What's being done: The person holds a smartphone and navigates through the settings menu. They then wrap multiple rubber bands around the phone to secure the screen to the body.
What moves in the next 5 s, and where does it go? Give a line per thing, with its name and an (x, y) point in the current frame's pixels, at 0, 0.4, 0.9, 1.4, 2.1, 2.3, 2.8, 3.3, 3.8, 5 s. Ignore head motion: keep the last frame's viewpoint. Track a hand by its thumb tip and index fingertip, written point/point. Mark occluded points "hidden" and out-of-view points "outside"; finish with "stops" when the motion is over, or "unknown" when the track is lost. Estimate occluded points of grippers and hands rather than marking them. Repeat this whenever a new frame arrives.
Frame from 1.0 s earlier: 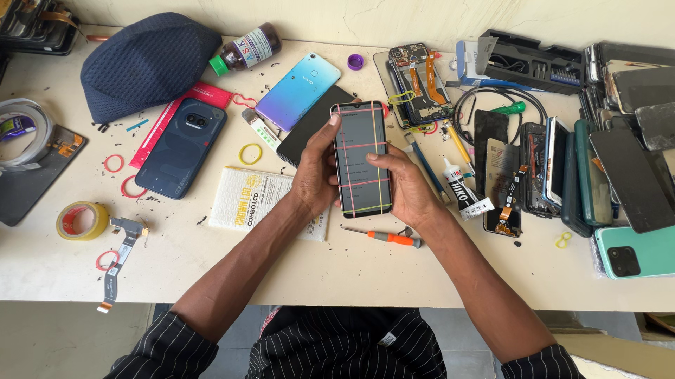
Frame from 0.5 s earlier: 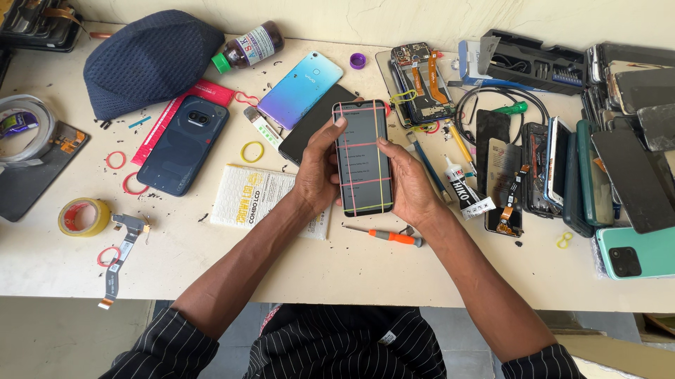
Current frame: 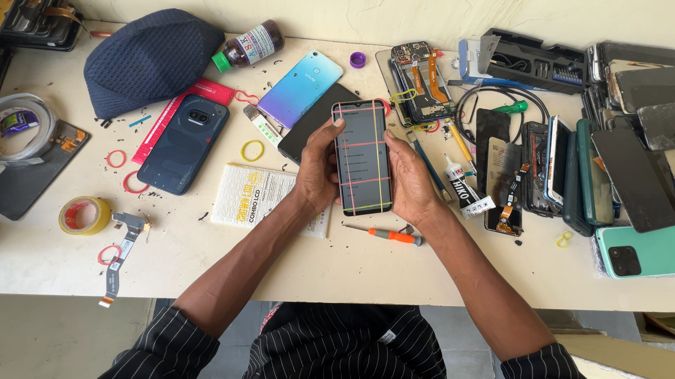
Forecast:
left hand: (339, 122)/(353, 128) (333, 119)/(351, 136) (346, 121)/(352, 133) (348, 133)/(351, 136) (324, 113)/(345, 135) (314, 109)/(341, 128) (316, 109)/(366, 122) (321, 111)/(367, 127) (320, 113)/(367, 125) (319, 113)/(347, 91)

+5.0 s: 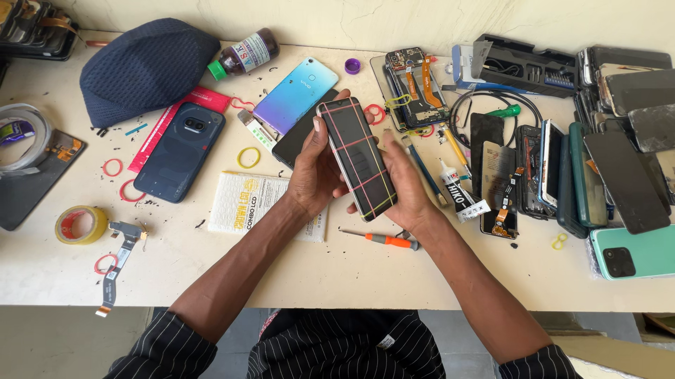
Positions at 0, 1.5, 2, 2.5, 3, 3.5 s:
orange smartphone wrapped in rubber bands: (356, 158) (360, 135) (363, 153) (363, 152) (364, 153) (349, 140)
left hand: (316, 119)/(342, 97) (321, 116)/(321, 84) (334, 126)/(344, 103) (331, 123)/(345, 104) (330, 125)/(343, 107) (324, 128)/(370, 119)
right hand: (392, 134)/(346, 148) (392, 144)/(348, 134) (393, 138)/(350, 135) (393, 138)/(350, 135) (393, 139)/(349, 137) (343, 168)/(359, 122)

